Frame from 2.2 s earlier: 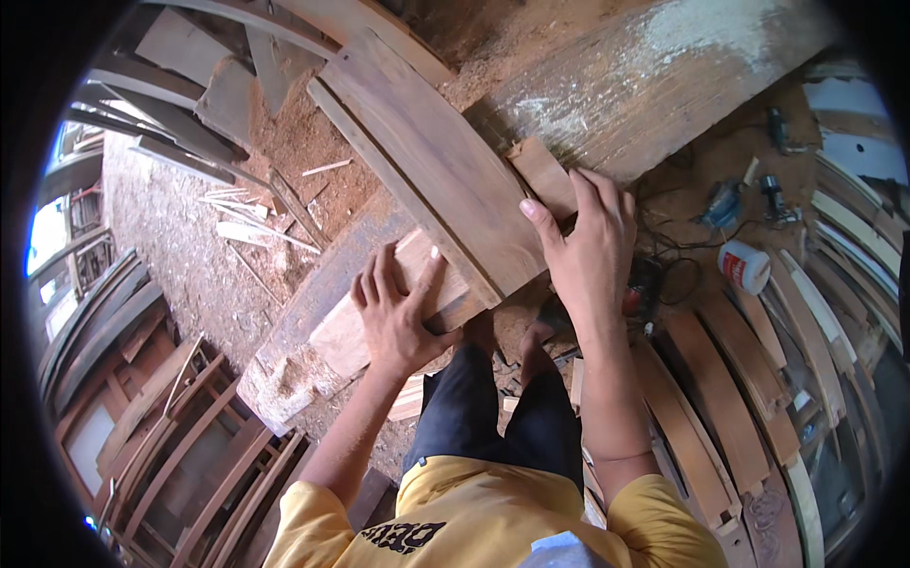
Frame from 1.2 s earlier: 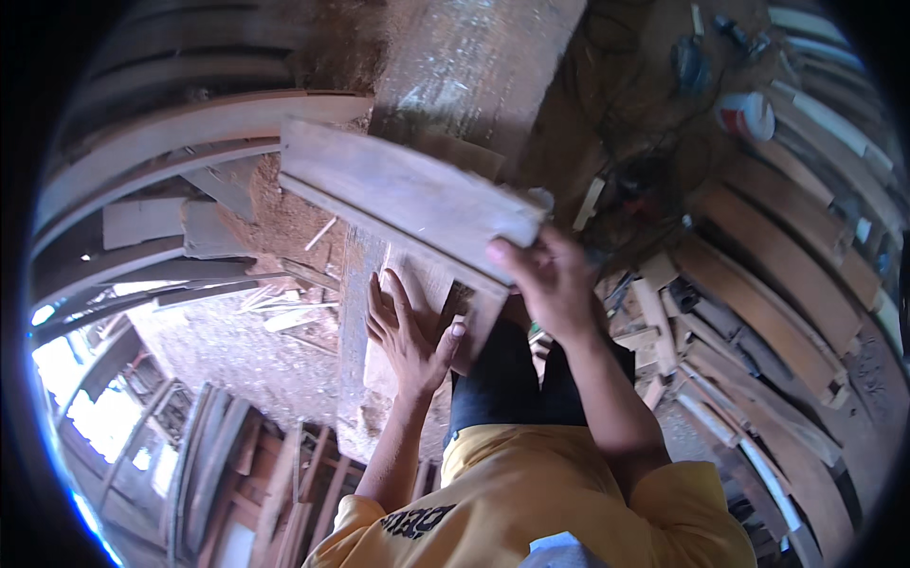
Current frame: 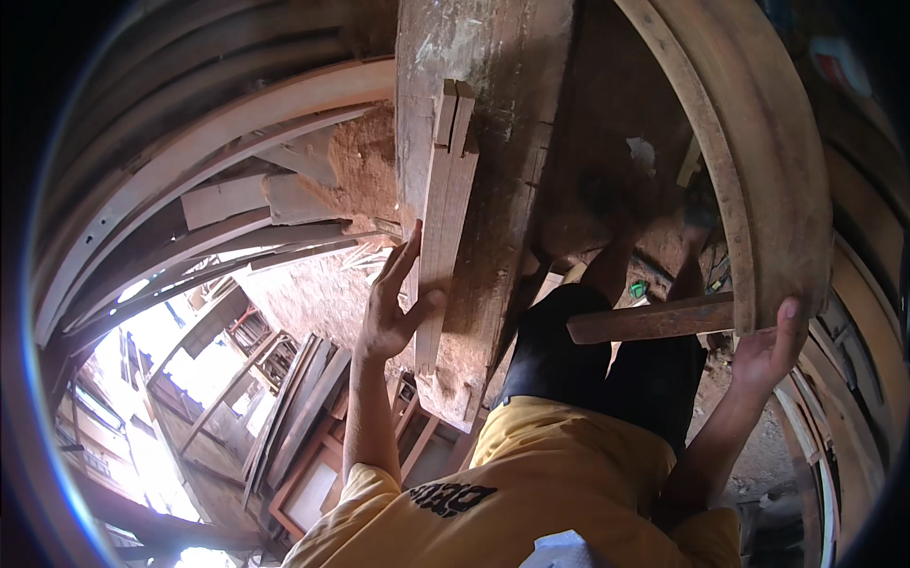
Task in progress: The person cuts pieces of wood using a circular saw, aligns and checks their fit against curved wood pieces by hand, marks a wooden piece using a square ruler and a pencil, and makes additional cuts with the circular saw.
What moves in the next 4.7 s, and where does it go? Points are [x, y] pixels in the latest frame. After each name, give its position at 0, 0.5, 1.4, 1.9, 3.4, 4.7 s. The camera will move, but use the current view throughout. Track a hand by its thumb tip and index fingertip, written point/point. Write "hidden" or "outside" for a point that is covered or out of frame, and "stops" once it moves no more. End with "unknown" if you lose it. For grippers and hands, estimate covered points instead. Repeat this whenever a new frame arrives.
wooden saw guide jig with fence strip: [761, 156] [744, 133] [708, 146] [433, 204] [429, 177] [443, 174]
stack of light wooden planks: [445, 220] [428, 219] [492, 253] [473, 278] stops
left hand: [447, 296]/[420, 227] [439, 294]/[396, 227] [499, 311]/[450, 258] [537, 310]/[418, 250] [559, 281]/[470, 210] [558, 283]/[462, 219]
right hand: [794, 303]/[798, 267] [799, 290]/[802, 253] [804, 292]/[813, 231] [539, 239]/[551, 228] [543, 161]/[556, 186] [552, 170]/[552, 178]

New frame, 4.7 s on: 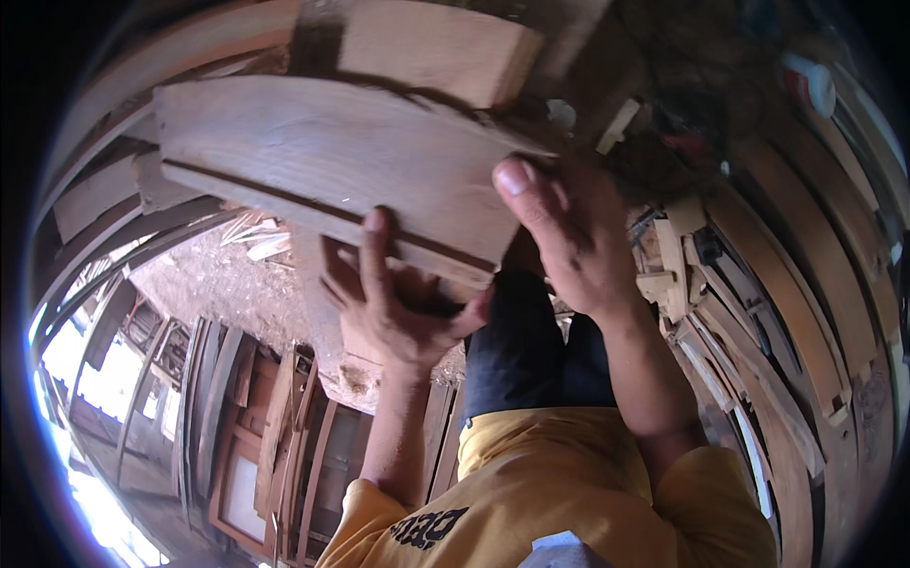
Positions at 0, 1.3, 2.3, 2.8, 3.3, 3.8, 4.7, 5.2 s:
wooden saw guide jig with fence strip: [341, 163] [254, 146] stops
red and grey circular saw: [685, 135] [840, 296] [444, 470] [368, 463] [427, 356] [503, 302] [507, 311] [434, 294]
left hand: [487, 289]/[362, 216] [483, 252]/[377, 179] [490, 270]/[384, 208] [487, 262]/[383, 209] [431, 263]/[395, 215] unknown
right hand: [513, 163]/[496, 165] [817, 334]/[836, 308] [605, 449]/[624, 418] [562, 477]/[567, 426] [520, 488]/[479, 432] [445, 489]/[430, 445] [468, 482]/[450, 436] [416, 467]/[400, 433]

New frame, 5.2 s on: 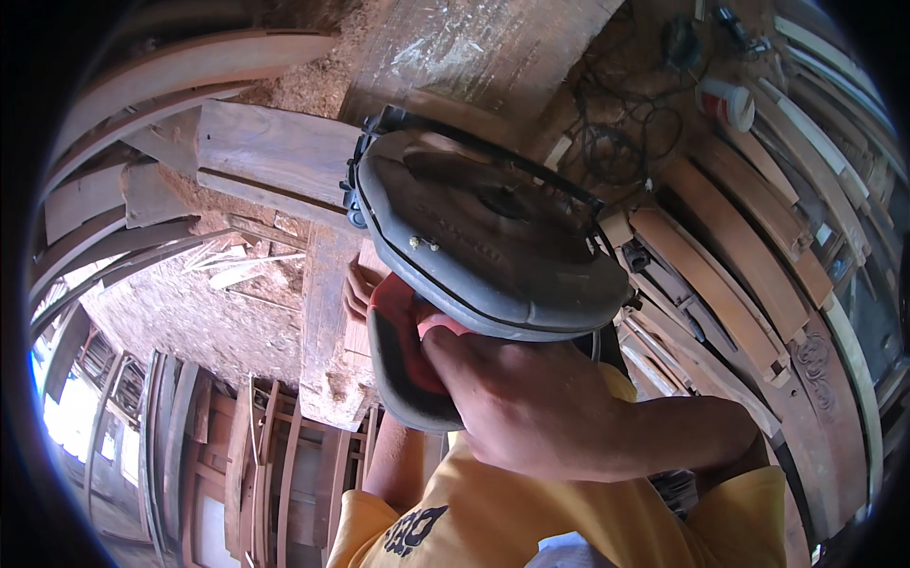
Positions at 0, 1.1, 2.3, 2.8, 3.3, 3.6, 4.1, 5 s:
wooden saw guide jig with fence strip: [301, 163] [301, 163] [301, 163] [301, 163] [301, 163] [301, 163] [314, 96] outside
stack of light wooden planks: [370, 270] [370, 270] [370, 270] [370, 270] [370, 270] [370, 270] [391, 194] [412, 234]
red and grey circular saw: [476, 256] [350, 223] [650, 167] [613, 154] [610, 164] stops
right hand: [455, 374]/[446, 349] [382, 348]/[361, 308] [658, 171]/[667, 149] [591, 156]/[595, 147] [492, 98]/[520, 62] [464, 62]/[501, 44] [398, 128]/[378, 50] outside

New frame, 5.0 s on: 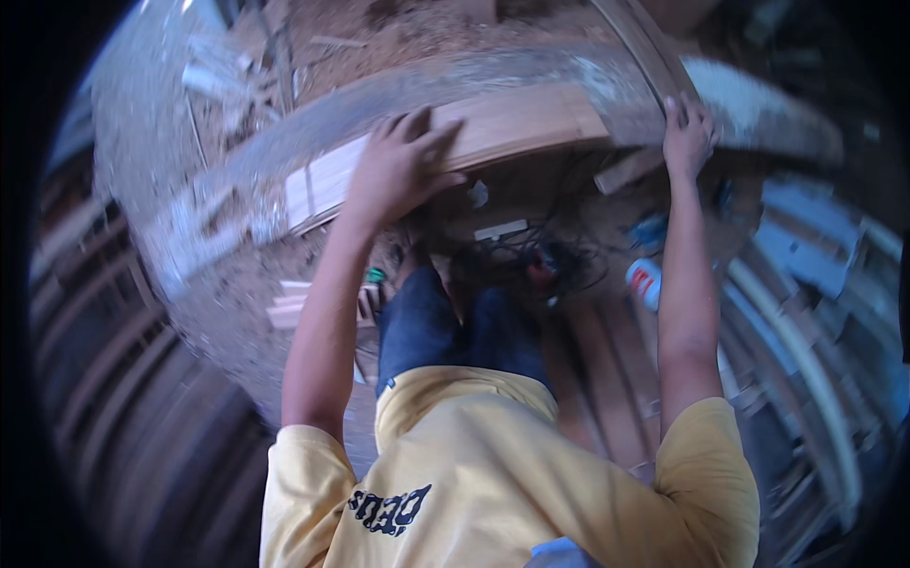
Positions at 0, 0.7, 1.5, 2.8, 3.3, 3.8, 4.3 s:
stack of light wooden planks: [441, 145] [276, 182] [301, 162] [479, 114] stops
dark metal try square: hidden hidden [442, 319] [515, 115] [513, 115] [524, 109] [528, 109]
left hand: [452, 164]/[461, 116] [370, 79]/[366, 44] [393, 103]/[388, 33] [488, 73]/[493, 46] [463, 95]/[482, 62] [477, 89]/[491, 61] [483, 89]/[497, 61]
right hand: [670, 107]/[688, 98] [438, 340]/[439, 341] [428, 302]/[436, 307] [568, 202]/[595, 183] [668, 206]/[668, 194] unknown

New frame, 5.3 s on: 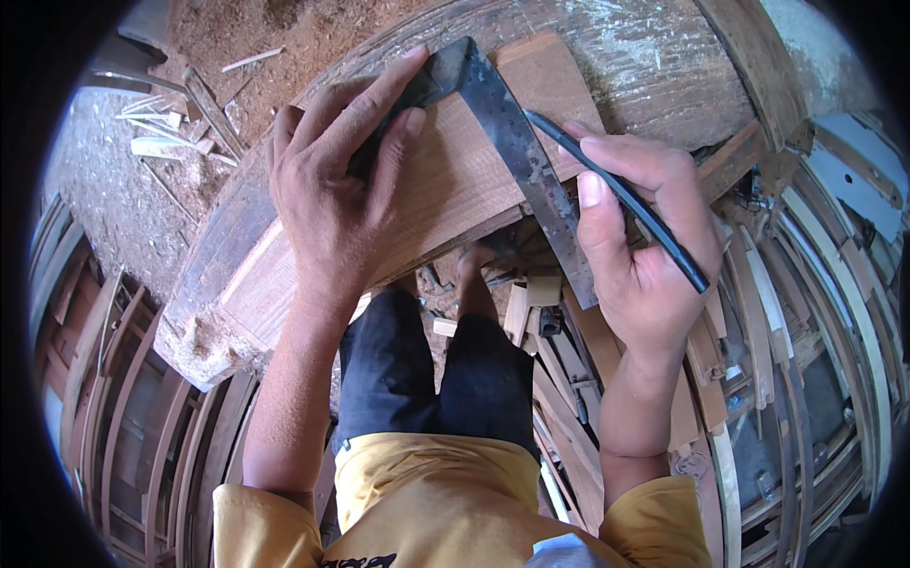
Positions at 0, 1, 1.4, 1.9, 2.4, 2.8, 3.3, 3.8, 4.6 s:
wooden saw guide jig with fence strip: [756, 68] [756, 68] [756, 68] [756, 68] [753, 103] [449, 131] [374, 115] [393, 106] [362, 115]
dark pencil: [620, 192] [770, 407] hidden hidden hidden hidden hidden hidden hidden
left hand: [416, 117]/[428, 59] [410, 175]/[431, 115] [544, 337]/[559, 330] [523, 388]/[540, 364] [452, 334]/[459, 309] [337, 256]/[257, 145] [416, 277]/[401, 179] [427, 274]/[400, 169] [398, 281]/[328, 164]
right hand: [582, 178]/[595, 152] [774, 438]/[786, 394] [733, 561]/[746, 535] [771, 392]/[783, 349] [732, 158]/[704, 143] [482, 290]/[479, 266] [484, 213]/[462, 228] [512, 203]/[477, 206] [513, 209]/[521, 208]

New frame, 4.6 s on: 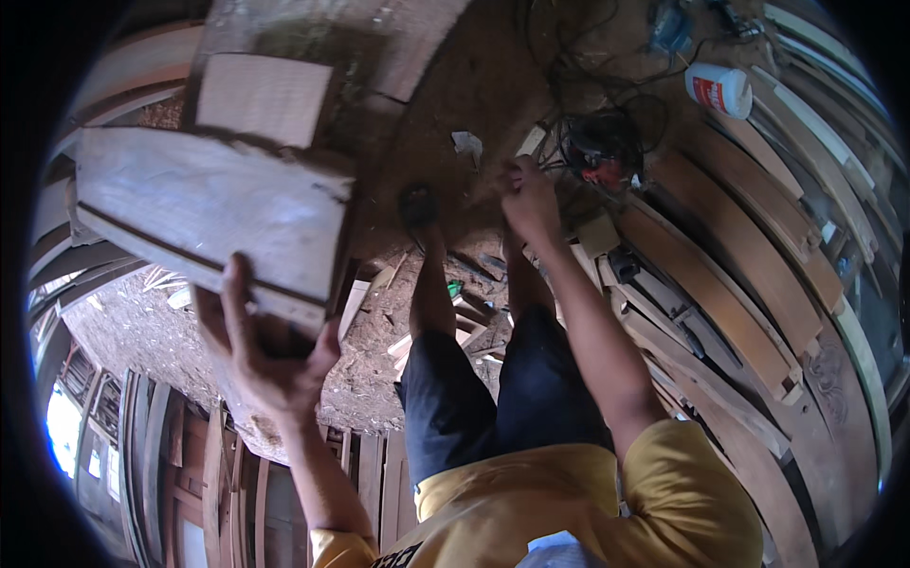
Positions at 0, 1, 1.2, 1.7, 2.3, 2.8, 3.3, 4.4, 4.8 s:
wooden saw guide jig with fence strip: [213, 213] [168, 188] stops
red and grey circular saw: [603, 152] [731, 184] [744, 181] [503, 273] [437, 290] [354, 351] [307, 340] [332, 322] [291, 296]
left hand: [345, 318]/[233, 256] [356, 282]/[273, 216] [347, 283]/[266, 223] [372, 285]/[285, 215] [366, 291]/[260, 243] [344, 311]/[279, 271] [375, 377]/[315, 328] [338, 300]/[272, 270] [359, 323]/[296, 284]
right hand: [500, 176]/[511, 170] [755, 228]/[767, 208] [770, 289]/[795, 257] [535, 469]/[538, 431] [440, 483]/[408, 441] [366, 508]/[352, 488] [320, 513]/[298, 475] [341, 518]/[306, 461] [325, 514]/[260, 444]

